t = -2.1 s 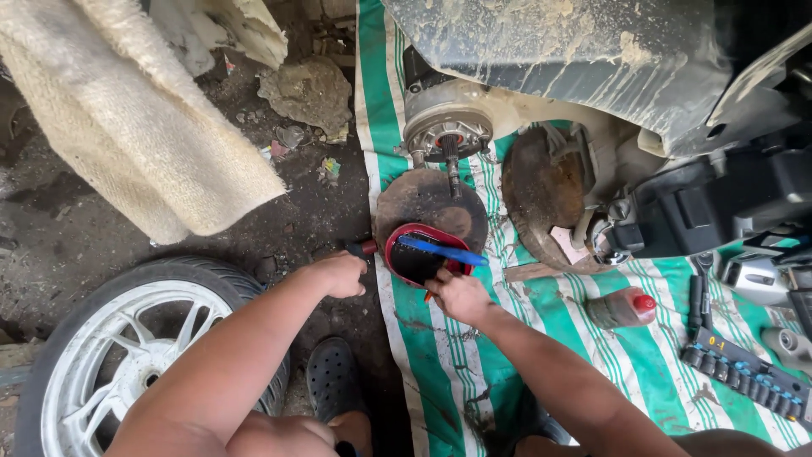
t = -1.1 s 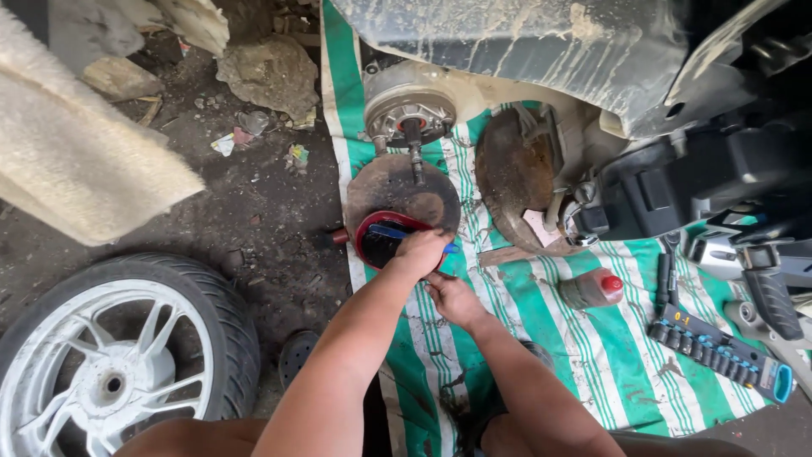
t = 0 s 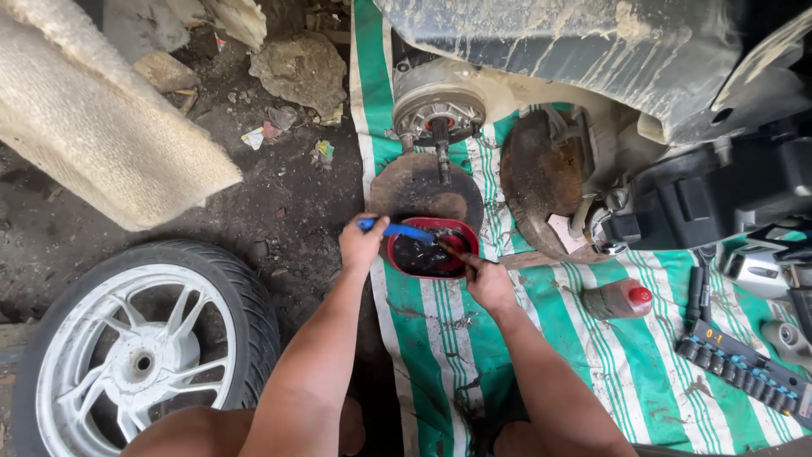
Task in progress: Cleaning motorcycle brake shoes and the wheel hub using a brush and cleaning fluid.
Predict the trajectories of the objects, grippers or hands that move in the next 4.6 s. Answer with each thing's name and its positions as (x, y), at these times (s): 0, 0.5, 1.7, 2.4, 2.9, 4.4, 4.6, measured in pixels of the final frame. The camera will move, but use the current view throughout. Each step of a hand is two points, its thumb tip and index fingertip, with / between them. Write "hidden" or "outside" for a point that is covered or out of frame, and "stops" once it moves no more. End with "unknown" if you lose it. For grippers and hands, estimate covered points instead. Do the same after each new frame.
red plastic tub: (431, 249) (431, 249) (435, 250) (434, 193) (448, 183) (427, 169) (421, 169)
blue wire brush: (396, 230) (397, 249) (464, 180) stops
orange-handled paintbrush: (454, 251) (453, 254) (470, 259) (477, 191) (481, 168) stops
red-capped fluid bottle: (617, 300) (617, 300) (617, 300) (617, 300) (617, 300) (581, 208) (581, 187)
left hand: (388, 220)/(379, 219) (396, 247)/(390, 244) (410, 269)/(410, 269) (412, 208)/(403, 203) (399, 206)/(400, 201) (411, 178)/(399, 175) (413, 177)/(401, 173)
right hand: (468, 270)/(458, 259) (466, 269)/(457, 262) (464, 281)/(453, 270) (498, 227)/(482, 205) (661, 325)/(659, 331) (535, 159)/(547, 152) (519, 146)/(547, 138)

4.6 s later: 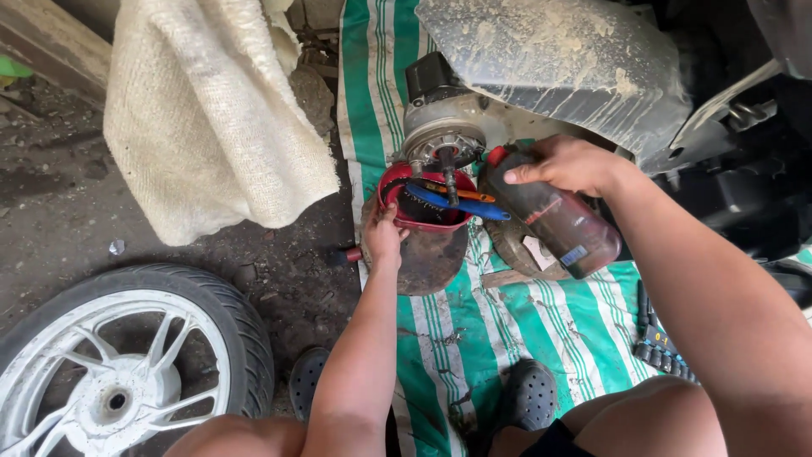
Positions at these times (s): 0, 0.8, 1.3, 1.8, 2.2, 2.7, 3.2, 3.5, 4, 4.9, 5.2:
blue wire brush: (457, 203) (457, 203) (457, 203) (457, 203) (457, 203) (457, 203) (457, 203) (457, 203) (457, 203) (457, 197) (478, 195)
red-capped fluid bottle: (554, 216) (552, 207) (553, 215) (559, 218) (554, 231) (552, 250) (467, 327) (446, 335) (449, 261) (434, 257) (434, 257)
right hand: (504, 180)/(523, 173) (493, 171)/(524, 166) (490, 184)/(521, 173) (494, 189)/(522, 179) (495, 196)/(525, 189) (502, 219)/(522, 209) (464, 342)/(459, 305) (452, 349)/(442, 312) (450, 275)/(457, 241) (474, 215)/(473, 198) (504, 211)/(495, 195)

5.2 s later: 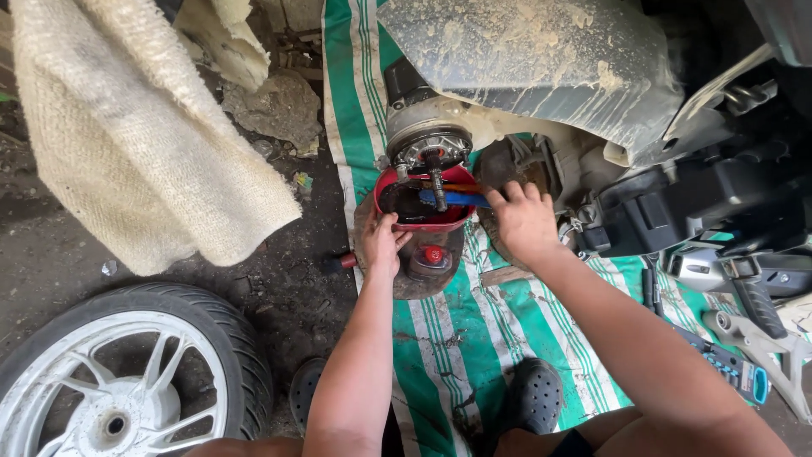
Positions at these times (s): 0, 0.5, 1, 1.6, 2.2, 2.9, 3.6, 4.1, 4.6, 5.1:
blue wire brush: (466, 198) (500, 188) (453, 128) (451, 128) (440, 133) (444, 136) (500, 145) (499, 141) (482, 130) (479, 127)
right hand: (498, 209)/(489, 193) (545, 211)/(527, 189) (491, 147)/(480, 125) (485, 143)/(481, 125) (467, 147)/(468, 130) (471, 153)/(472, 136) (519, 167)/(524, 150) (520, 162)/(523, 146) (513, 147)/(509, 134) (507, 141)/(500, 123)

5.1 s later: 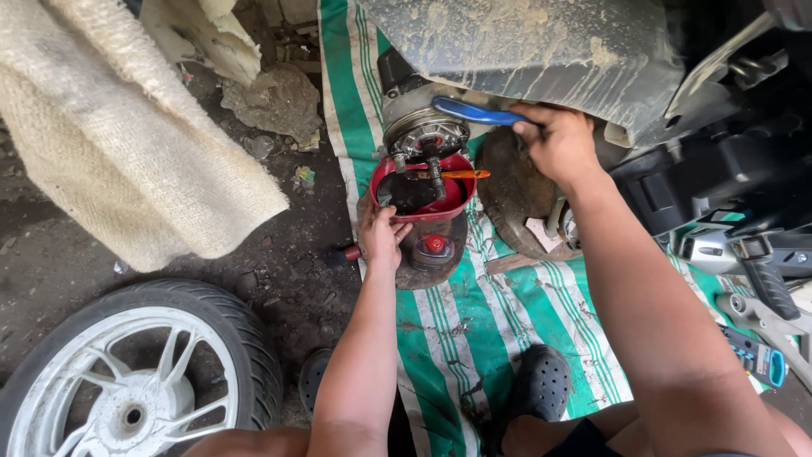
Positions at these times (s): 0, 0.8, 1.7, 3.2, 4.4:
blue wire brush: (486, 114) (472, 119) (483, 128) (465, 117) (494, 134)
right hand: (516, 127)/(508, 109) (493, 137)/(490, 118) (500, 143)/(495, 127) (490, 133)/(483, 114) (508, 155)/(509, 136)

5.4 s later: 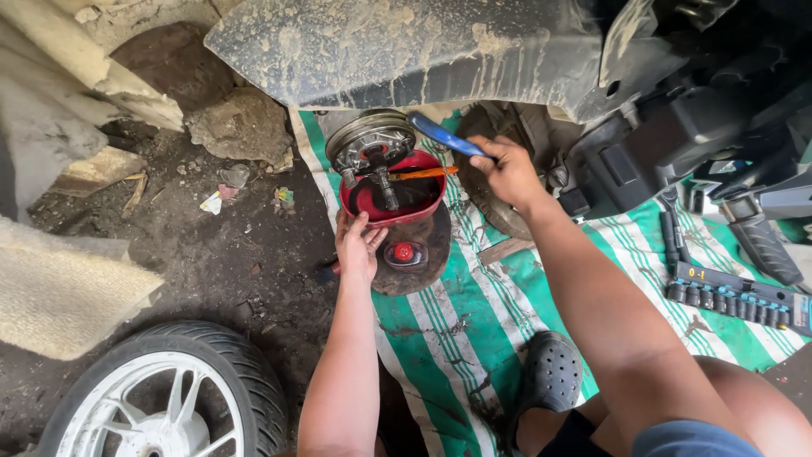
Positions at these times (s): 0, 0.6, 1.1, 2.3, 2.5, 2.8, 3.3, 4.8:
blue wire brush: (452, 140) (429, 138) (413, 139) (436, 131) (436, 136) (433, 136) (440, 138) (438, 151)
right hand: (471, 160)/(465, 141) (448, 158)/(443, 137) (436, 158)/(433, 136) (456, 153)/(455, 131) (457, 158)/(453, 136) (455, 156)/(452, 134) (458, 153)/(452, 140) (451, 166)/(448, 154)

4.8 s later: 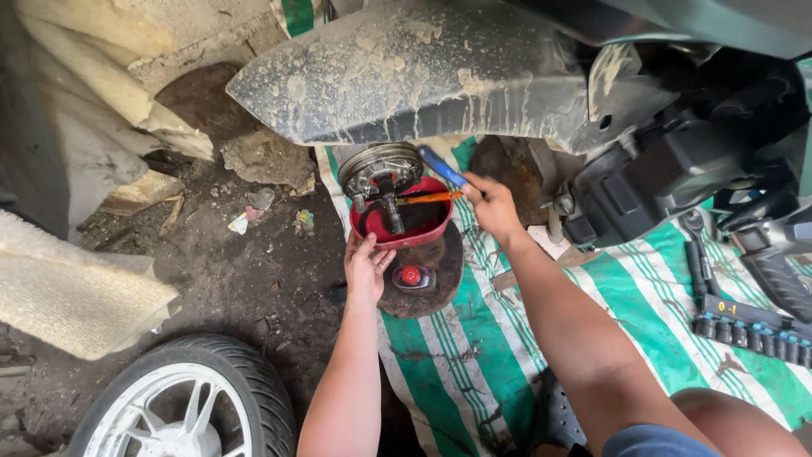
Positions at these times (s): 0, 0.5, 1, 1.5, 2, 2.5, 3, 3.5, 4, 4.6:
red plastic tub: (401, 212) (404, 213) (403, 212) (402, 213) (400, 212) (399, 212) (402, 211) (406, 215) (409, 216) (417, 216)
blue wire brush: (452, 174) (443, 163) (430, 157) (451, 177) (442, 171) (424, 159) (422, 152) (470, 211) (414, 234) (414, 234)
orange-handled paintbrush: (430, 198) (430, 198) (430, 198) (430, 198) (430, 198) (430, 198) (430, 198) (430, 198) (424, 205) (436, 216)
left hand: (373, 231)/(356, 223) (379, 230)/(361, 221) (377, 229)/(358, 219) (376, 230)/(358, 221) (374, 229)/(357, 221) (372, 229)/(355, 222) (375, 229)/(355, 220) (380, 234)/(360, 224) (385, 238)/(372, 228) (389, 235)/(376, 229)
right hand: (464, 189)/(461, 177) (454, 177)/(452, 164) (437, 165)/(432, 151) (462, 190)/(460, 179) (453, 183)/(450, 171) (438, 171)/(434, 158) (441, 165)/(438, 151) (492, 212)/(491, 206) (436, 219)/(441, 208) (474, 211)/(467, 209)

